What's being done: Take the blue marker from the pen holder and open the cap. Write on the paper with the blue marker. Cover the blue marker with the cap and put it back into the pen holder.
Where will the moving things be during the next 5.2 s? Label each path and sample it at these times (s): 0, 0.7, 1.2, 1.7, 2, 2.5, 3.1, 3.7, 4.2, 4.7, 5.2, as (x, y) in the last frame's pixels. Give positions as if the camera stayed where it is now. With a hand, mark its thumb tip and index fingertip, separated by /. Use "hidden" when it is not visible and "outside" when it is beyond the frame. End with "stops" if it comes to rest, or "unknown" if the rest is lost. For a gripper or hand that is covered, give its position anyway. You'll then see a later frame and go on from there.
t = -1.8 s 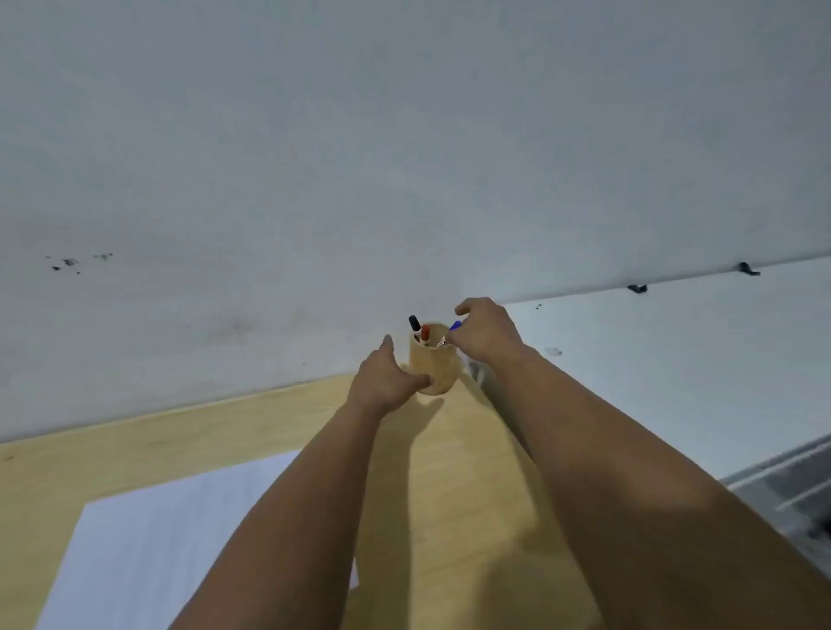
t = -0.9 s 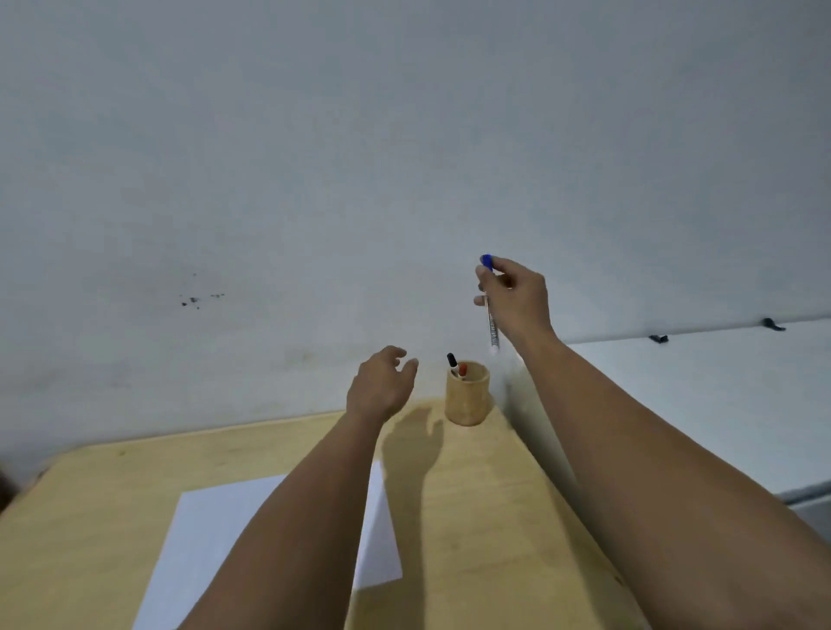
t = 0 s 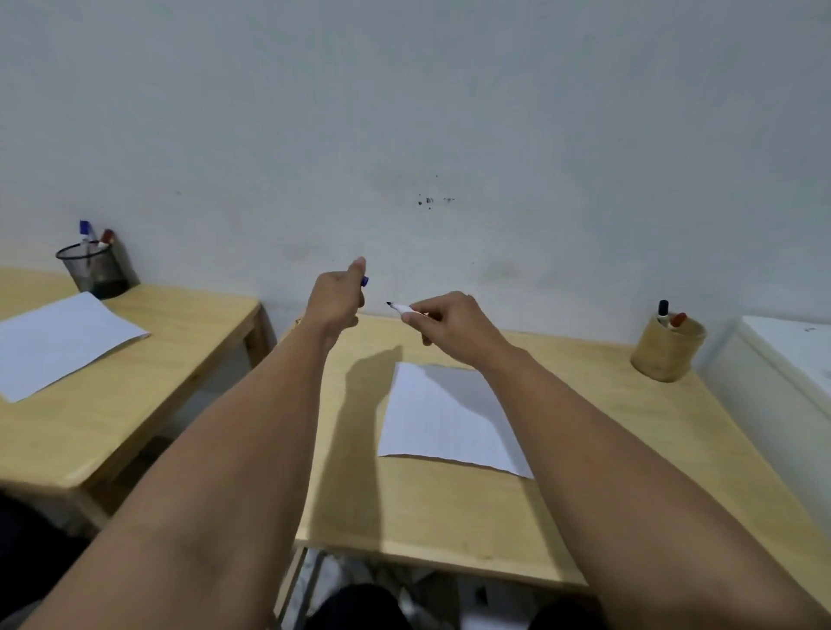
blue marker with white barrel: (418, 314) (471, 354) (457, 401) (450, 345) (435, 358) (435, 360) (438, 353) (470, 354) (507, 358) (666, 318) (689, 315)
blue marker cap: (365, 281) (370, 366) (363, 370) (363, 370) (363, 370) (363, 370) (363, 370) (401, 339) (485, 334) (665, 290) (700, 284)
left hand: (363, 260)/(364, 297) (390, 364)/(362, 360) (406, 417)/(399, 389) (410, 436)/(408, 402) (407, 437)/(405, 400) (415, 447)/(385, 387) (405, 403)/(379, 370) (398, 334)/(401, 333) (485, 326)/(489, 331) (641, 315)/(624, 301) (680, 360)/(644, 320)
right hand: (409, 314)/(408, 326) (453, 346)/(461, 343) (436, 411)/(445, 382) (435, 336)/(425, 348) (411, 352)/(414, 366) (414, 359)/(417, 373) (408, 346)/(419, 364) (470, 329)/(456, 326) (503, 364)/(506, 350) (666, 318)/(668, 306) (694, 300)/(699, 294)

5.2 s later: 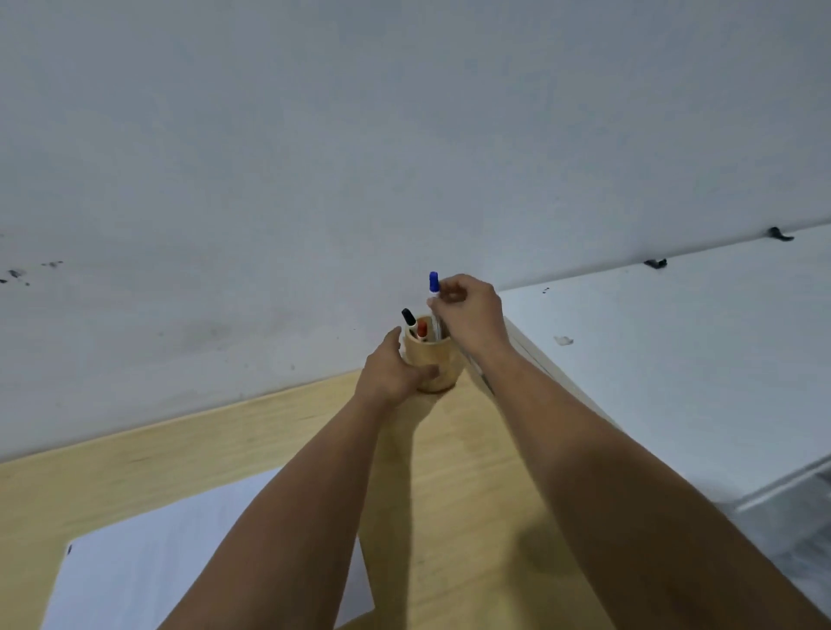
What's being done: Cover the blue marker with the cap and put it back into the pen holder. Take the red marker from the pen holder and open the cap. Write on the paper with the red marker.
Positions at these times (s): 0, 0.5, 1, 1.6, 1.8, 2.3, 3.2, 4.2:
blue marker with white barrel: (436, 316) (422, 326) stops
blue marker cap: (434, 281) (415, 307) stops
red marker with white barrel: hidden (430, 323) (298, 345) outside (18, 504) (107, 447) (85, 533) (71, 525)
red marker cap: (422, 329) (431, 303) (271, 315) hidden hidden hidden outside outside
left hand: (439, 370)/(403, 331) (436, 373)/(416, 336) (222, 331)/(249, 368) outside outside outside outside/(18, 595) outside
right hand: (431, 300)/(433, 293) (423, 307)/(429, 313) (296, 333)/(284, 332) outside (62, 488)/(52, 474) (104, 440)/(105, 438) (72, 523)/(90, 545) (59, 499)/(75, 528)

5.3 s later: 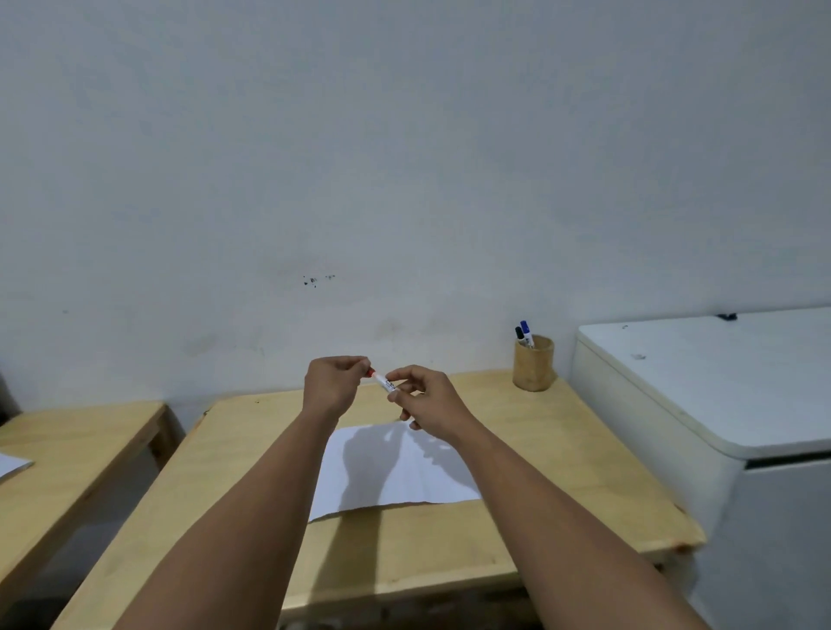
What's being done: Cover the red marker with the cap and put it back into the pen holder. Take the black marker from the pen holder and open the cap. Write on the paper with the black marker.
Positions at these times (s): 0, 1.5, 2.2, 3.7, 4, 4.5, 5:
red marker with white barrel: (395, 392) hidden (535, 340) stops
red marker cap: (369, 372) (535, 327) stops
black marker with white barrel: (523, 343) (526, 344) (466, 325) (379, 373) (350, 398) (348, 416) (342, 418)
black marker cap: (519, 333) (520, 333) (447, 309) (280, 429) stops
left hand: (364, 363)/(374, 368) (544, 371)/(524, 353) (416, 342)/(416, 345) (293, 421)/(271, 426) (319, 479)/(306, 449) (320, 495)/(294, 450) (320, 495)/(294, 449)
right hand: (393, 394)/(387, 381) (516, 333)/(519, 334) (452, 315)/(446, 321) (367, 357)/(358, 372) (331, 393)/(326, 406) (329, 418)/(337, 434) (325, 421)/(326, 436)

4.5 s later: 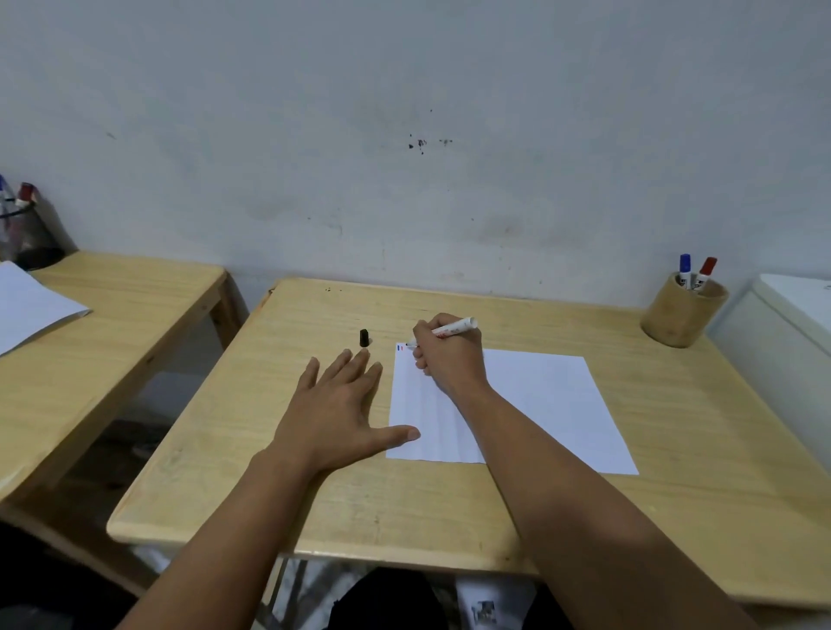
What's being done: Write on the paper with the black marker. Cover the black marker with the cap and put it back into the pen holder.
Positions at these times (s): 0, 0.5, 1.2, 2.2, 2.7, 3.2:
black marker with white barrel: (444, 333) (438, 335) (446, 326) (531, 303) (600, 323) (749, 239)
black marker cap: (364, 338) (364, 338) (364, 338) (503, 274) (586, 300) (771, 189)
left hand: (413, 426)/(377, 359) (413, 426)/(377, 358) (379, 349)/(358, 315) (499, 261)/(504, 265) (585, 288)/(589, 294) (676, 274)/(659, 228)
right hand: (421, 330)/(426, 350) (416, 333)/(415, 351) (413, 316)/(423, 338) (532, 311)/(533, 296) (593, 321)/(597, 311) (758, 216)/(753, 214)

